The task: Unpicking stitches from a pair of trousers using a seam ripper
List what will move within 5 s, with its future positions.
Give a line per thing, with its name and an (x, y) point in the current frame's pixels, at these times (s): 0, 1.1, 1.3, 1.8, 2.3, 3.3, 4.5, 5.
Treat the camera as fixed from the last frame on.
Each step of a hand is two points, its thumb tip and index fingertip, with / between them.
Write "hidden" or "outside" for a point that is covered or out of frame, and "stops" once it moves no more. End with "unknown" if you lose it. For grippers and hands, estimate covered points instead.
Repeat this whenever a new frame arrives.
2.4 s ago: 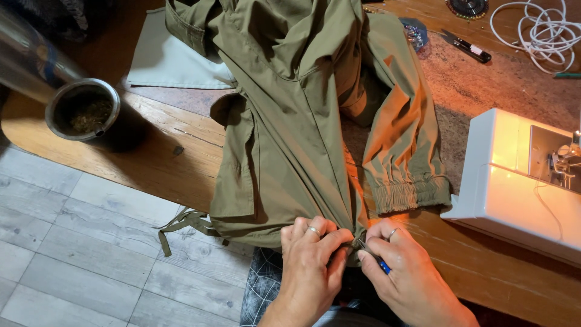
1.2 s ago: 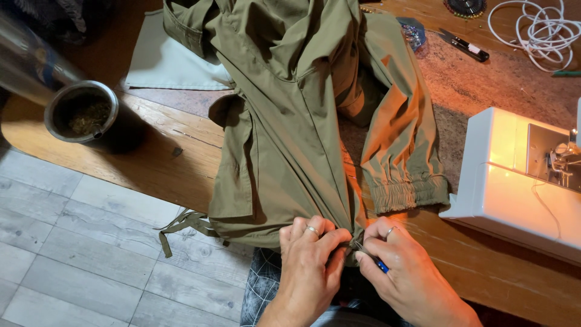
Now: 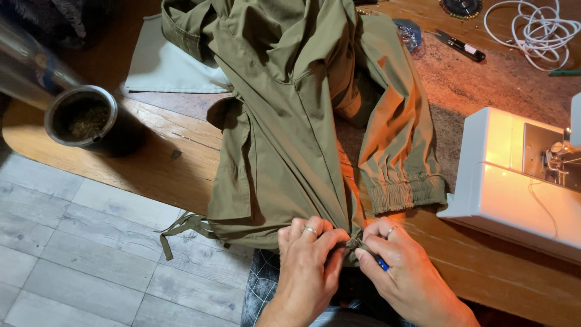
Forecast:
blue-handled thread snips: (378, 260) (374, 261) (374, 262) (374, 263) (379, 259) (372, 261) (373, 254) (364, 248)

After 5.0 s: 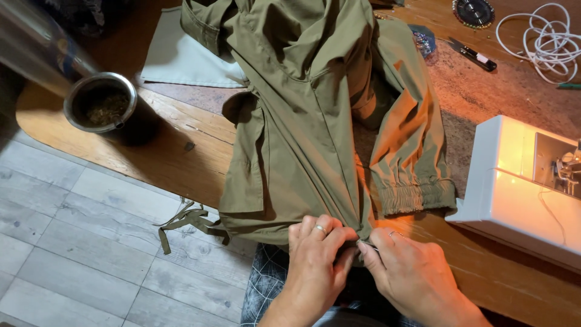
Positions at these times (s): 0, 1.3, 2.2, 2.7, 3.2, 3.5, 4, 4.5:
blue-handled thread snips: (372, 249) (370, 246) (393, 238) (406, 234) (384, 239) (398, 234) (395, 254) (403, 240)
left hand: (357, 248)/(355, 239) (355, 246)/(356, 240) (354, 245)/(355, 241) (328, 270)/(321, 267) (325, 253)/(328, 260) (323, 269)/(323, 257) (346, 257)/(342, 265) (339, 256)/(341, 256)
right hand: (362, 250)/(380, 254) (359, 252)/(385, 249) (350, 288)/(373, 277) (371, 245)/(389, 228) (362, 241)/(352, 241) (365, 246)/(355, 219) (358, 261)/(353, 221) (383, 242)/(387, 218)

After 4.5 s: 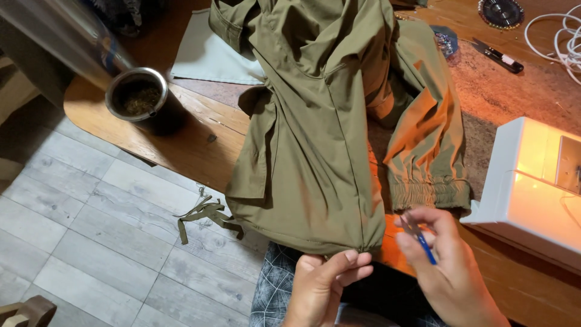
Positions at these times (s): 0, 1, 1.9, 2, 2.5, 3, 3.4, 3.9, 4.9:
blue-handled thread snips: (419, 239) (382, 267) stops
left hand: (353, 252)/(356, 251) (346, 241)/(356, 247) stops
right hand: (399, 240)/(404, 217) (369, 260)/(368, 267) (367, 260)/(365, 265) (367, 259)/(365, 264) (366, 260)/(365, 265) (368, 260)/(365, 262) stops

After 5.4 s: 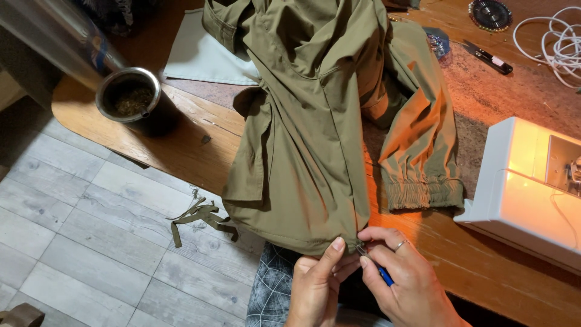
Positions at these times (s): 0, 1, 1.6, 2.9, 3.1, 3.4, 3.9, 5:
blue-handled thread snips: (379, 269) (379, 269) (380, 271) (381, 271) (380, 271) (380, 271) (381, 271) (369, 249)
right hand: (364, 259)/(363, 262) (365, 260)/(364, 264) (366, 259)/(363, 259) (367, 261)/(364, 261) (367, 261)/(366, 265) (366, 261)/(363, 261) (368, 261)/(363, 256) (360, 250)/(385, 254)

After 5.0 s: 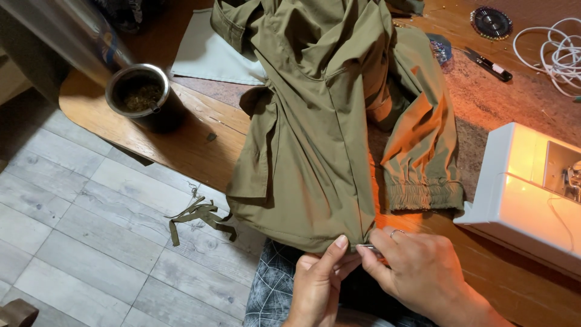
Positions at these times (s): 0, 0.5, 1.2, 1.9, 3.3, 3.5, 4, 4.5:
blue-handled thread snips: (370, 248) (362, 262) (403, 220) (394, 238) (400, 262) (381, 262) (389, 270) (388, 269)
left hand: (345, 240)/(353, 248) (345, 240)/(344, 255) (347, 241)/(357, 235) (350, 243)/(357, 256) (362, 251)/(361, 248) (362, 253)/(363, 244) (363, 257)/(362, 244) (363, 258)/(361, 248)
right hand: (361, 249)/(386, 254) (354, 260)/(380, 265) (365, 236)/(386, 222) (373, 257)/(386, 235) (388, 262)/(388, 259) (376, 263)/(370, 256) (367, 259)/(372, 273) (363, 259)/(369, 272)

